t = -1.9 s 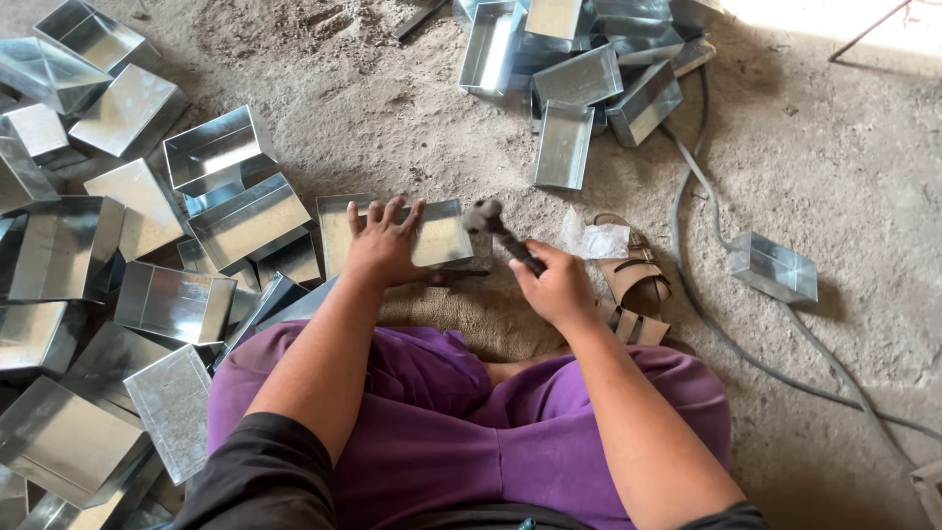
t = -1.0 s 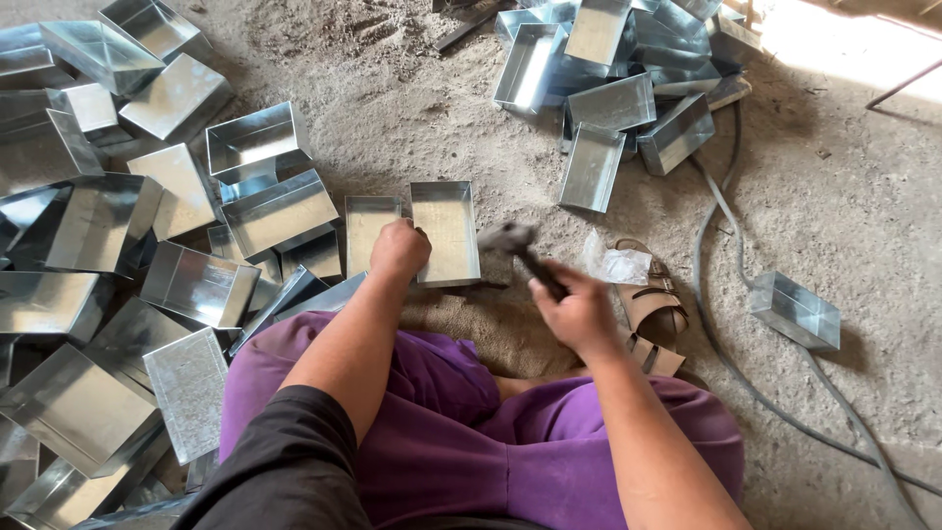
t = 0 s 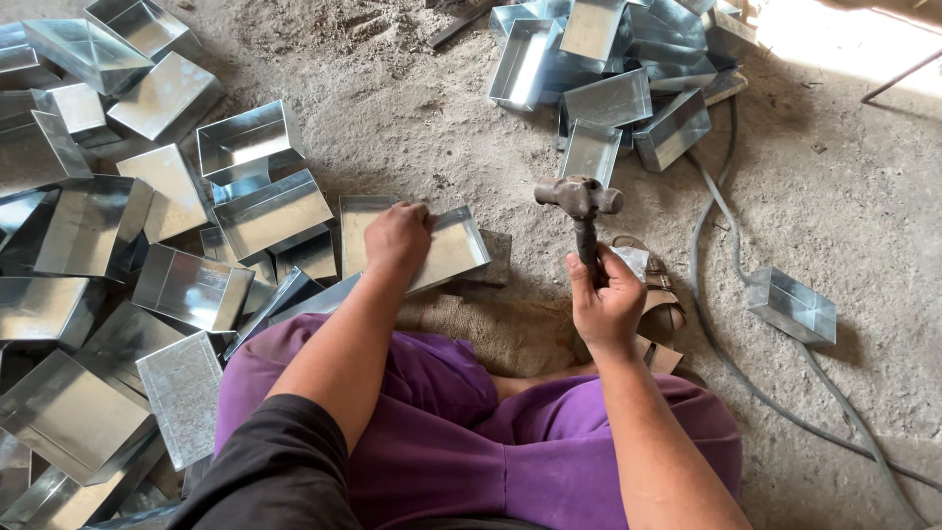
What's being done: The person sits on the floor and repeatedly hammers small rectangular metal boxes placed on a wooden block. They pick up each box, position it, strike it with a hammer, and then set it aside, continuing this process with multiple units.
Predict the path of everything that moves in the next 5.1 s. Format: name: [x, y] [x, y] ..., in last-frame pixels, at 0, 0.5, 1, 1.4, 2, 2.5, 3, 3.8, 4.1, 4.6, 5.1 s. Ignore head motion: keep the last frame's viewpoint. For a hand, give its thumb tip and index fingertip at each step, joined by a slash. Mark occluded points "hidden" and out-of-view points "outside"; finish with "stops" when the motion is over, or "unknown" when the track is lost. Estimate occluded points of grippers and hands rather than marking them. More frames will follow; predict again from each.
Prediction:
ball-peen hammer: [584, 233] [523, 265] [646, 235] [529, 242] [578, 230] [574, 247] [554, 248] [560, 218] [560, 243] [579, 221] [531, 216]
rectangular sheet-metal box: [439, 250] [446, 237] [428, 271] [425, 259] [468, 217] [472, 213] [470, 211] [417, 254] [439, 217] [434, 249] [432, 243]
left hand: [436, 224]/[428, 218] [460, 287]/[450, 196] [455, 255]/[407, 203] [449, 247]/[406, 206] [475, 262]/[423, 164] [484, 260]/[443, 179] [474, 263]/[434, 175] [443, 253]/[408, 197] [445, 262]/[447, 176] [474, 286]/[447, 203] [466, 295]/[449, 204]
right hand: [571, 256]/[574, 250] [541, 282]/[539, 263] [624, 269]/[622, 264] [531, 263]/[537, 253] [572, 258]/[568, 258] [565, 272]/[566, 263] [556, 273]/[559, 257] [548, 247]/[544, 252] [553, 263]/[551, 273] [568, 250]/[575, 238] [530, 243]/[533, 232]

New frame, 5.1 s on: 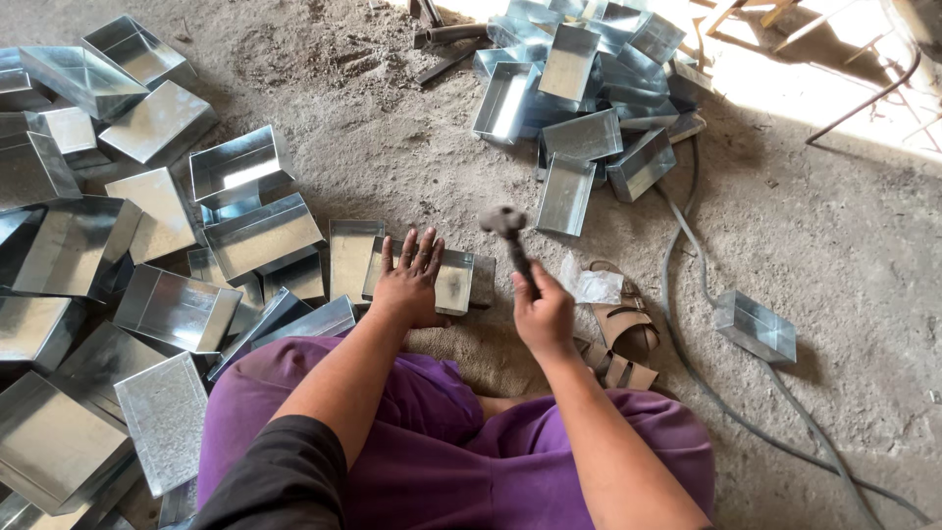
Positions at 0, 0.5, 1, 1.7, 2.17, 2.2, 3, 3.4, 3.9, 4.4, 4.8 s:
ball-peen hammer: [517, 250] [498, 262] [505, 306] [500, 329] [507, 305] [508, 304] [569, 267] [507, 288] [645, 281] [585, 289] [518, 315]
rectangular sheet-metal box: [421, 275] [421, 275] [419, 257] [459, 261] [436, 282] [431, 282] [407, 274] [405, 273] [470, 282] [464, 284] [431, 323]
left hand: [454, 326]/[438, 239] [451, 319]/[439, 239] [428, 266]/[444, 217] [462, 295]/[471, 238] [453, 325]/[444, 241] [448, 326]/[441, 241] [429, 270]/[438, 264] [431, 269]/[435, 264] [445, 267]/[446, 242] [440, 266]/[440, 244] [439, 283]/[412, 257]
right hand: [517, 275]/[518, 265] [499, 282]/[505, 270] [496, 314]/[499, 317] [487, 339]/[500, 328] [504, 321]/[508, 316] [507, 318]/[510, 313] [561, 293]/[568, 279] [520, 304]/[523, 284] [610, 299]/[619, 283] [564, 316]/[565, 300] [520, 334]/[519, 334]

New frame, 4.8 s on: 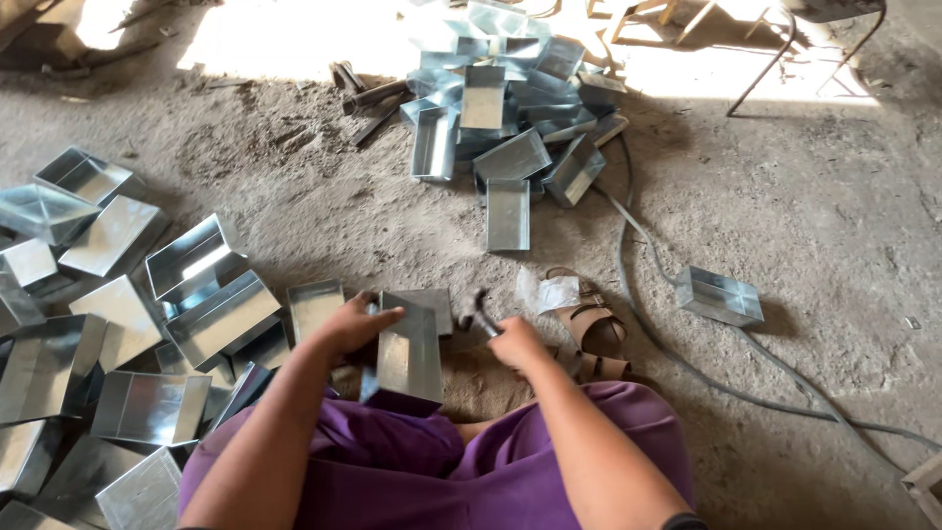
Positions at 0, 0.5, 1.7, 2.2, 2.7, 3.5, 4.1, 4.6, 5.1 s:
ball-peen hammer: [490, 325] [491, 332] [496, 294] [546, 277] [523, 311] [625, 275] [466, 310] [660, 266] [495, 294]
rectangular sheet-metal box: hidden hidden [361, 296] [393, 329] [394, 317] [389, 342] [385, 338] [400, 292] [399, 289]
left hand: [400, 313]/[374, 296] [445, 143]/[468, 138] [380, 311]/[374, 311] [424, 374]/[417, 304] [406, 359]/[379, 282] [393, 323]/[359, 310] [395, 320]/[361, 304] [423, 332]/[367, 273] [422, 328]/[366, 269]
right hand: [496, 344]/[496, 343] [508, 351]/[506, 338] [489, 309]/[501, 292] [530, 293]/[533, 282] [515, 317]/[517, 308] [567, 299]/[576, 284] [476, 330]/[475, 312] [622, 304]/[618, 305] [503, 322]/[503, 304]

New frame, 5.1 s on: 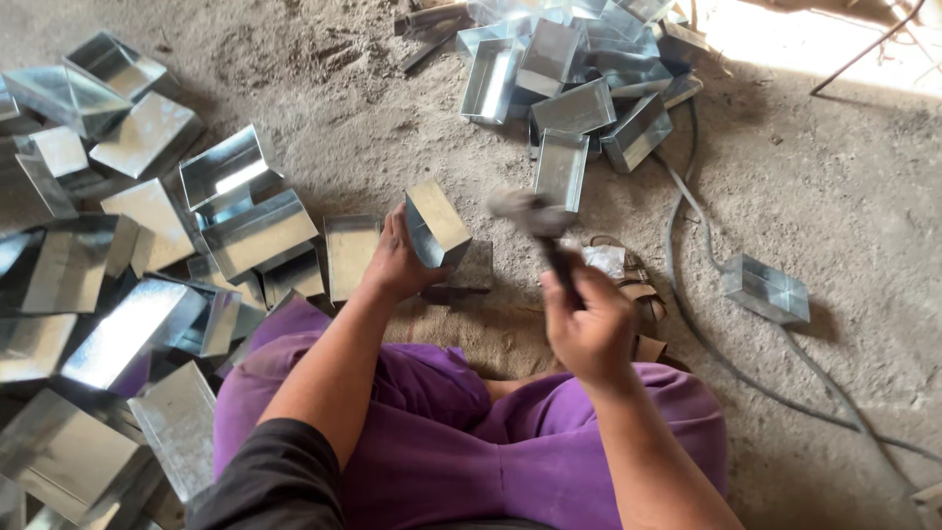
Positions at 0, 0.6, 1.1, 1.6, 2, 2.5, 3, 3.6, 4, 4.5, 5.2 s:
ball-peen hammer: [552, 250] [545, 247] [527, 245] [563, 236] [493, 251] [566, 244] [645, 201] [517, 174] [644, 239] [596, 249] [589, 256]
rectangular sheet-metal box: [434, 225] [438, 226] [445, 218] [425, 254] [428, 259] [433, 270] [473, 255] [476, 247] [426, 260] [430, 262] [407, 267]
left hand: [451, 271]/[404, 198] [448, 273]/[405, 200] [454, 268]/[406, 194] [442, 296]/[409, 218] [442, 300]/[414, 220] [427, 243]/[427, 235] [445, 251]/[441, 219] [444, 244]/[441, 221] [439, 239]/[446, 228] [446, 255]/[420, 213] [387, 262]/[367, 238]
right hand: [555, 282]/[559, 263] [533, 268]/[535, 249] [526, 269]/[533, 246] [552, 263]/[556, 244] [506, 274]/[513, 254] [548, 263]/[548, 269] [628, 249]/[628, 233] [526, 223]/[526, 206] [614, 262]/[615, 251] [581, 268]/[576, 267] [574, 276]/[572, 269]

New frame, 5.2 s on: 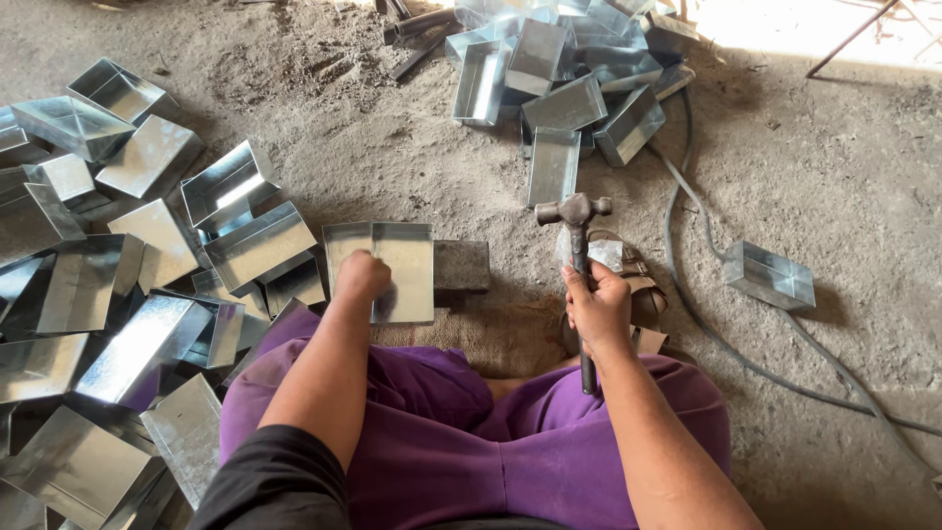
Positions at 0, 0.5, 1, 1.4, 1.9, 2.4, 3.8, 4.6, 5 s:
ball-peen hammer: [578, 250] [623, 236] [552, 228] [777, 267] [539, 180] [573, 232] [501, 261] [498, 252] [533, 235]
rectangular sheet-metal box: [402, 272] [417, 259] [447, 255] [482, 258] [488, 256] [416, 263] [411, 268] [389, 285] [412, 241]
left hand: [382, 269]/[361, 246] [431, 251]/[438, 243] [431, 251]/[433, 232] [445, 264]/[441, 243] [450, 263]/[445, 232] [423, 251]/[437, 240] [419, 308]/[400, 230] [399, 270]/[369, 249] [424, 285]/[359, 201]
right hand: [564, 271]/[563, 264] [600, 269]/[612, 240] [550, 263]/[554, 248] [815, 286]/[754, 270] [530, 235]/[532, 198] [565, 266]/[572, 246] [509, 284]/[511, 274] [501, 282]/[499, 273] [527, 261]/[527, 273]

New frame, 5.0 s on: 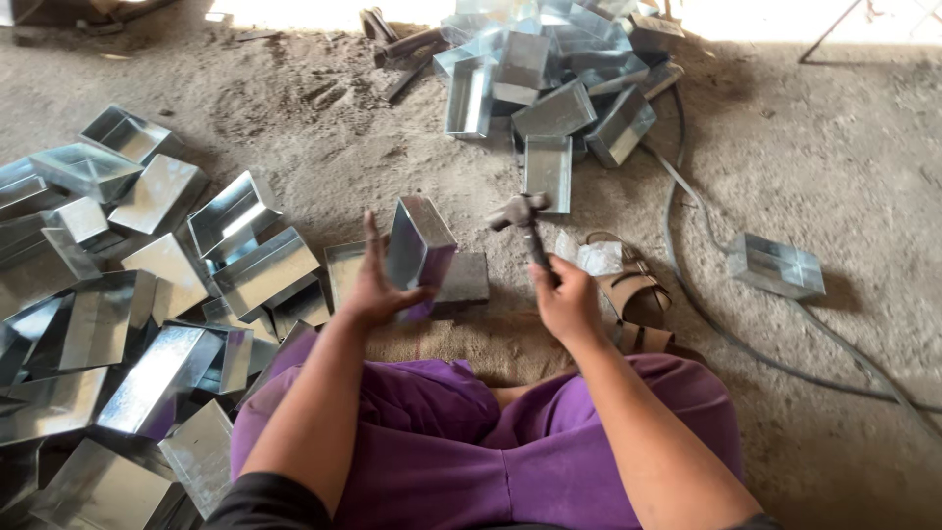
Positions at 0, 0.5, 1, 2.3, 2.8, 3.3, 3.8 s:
ball-peen hammer: [534, 241] [511, 251] [514, 257] [545, 245] [551, 244] [535, 250] [494, 256]
rectangular sheet-metal box: [418, 255] [431, 243] [434, 241] [419, 281] [421, 329] [415, 280] [426, 282]
left hand: [432, 298]/[365, 220] [451, 287]/[398, 220] [454, 290]/[396, 218] [438, 286]/[415, 254] [414, 297]/[420, 265] [447, 318]/[412, 241] [438, 323]/[424, 244]
right hand: [530, 267]/[531, 279] [511, 281]/[515, 268] [516, 282]/[521, 269] [540, 265]/[538, 274] [544, 268]/[542, 275] [533, 276]/[535, 285] [500, 276]/[503, 274]

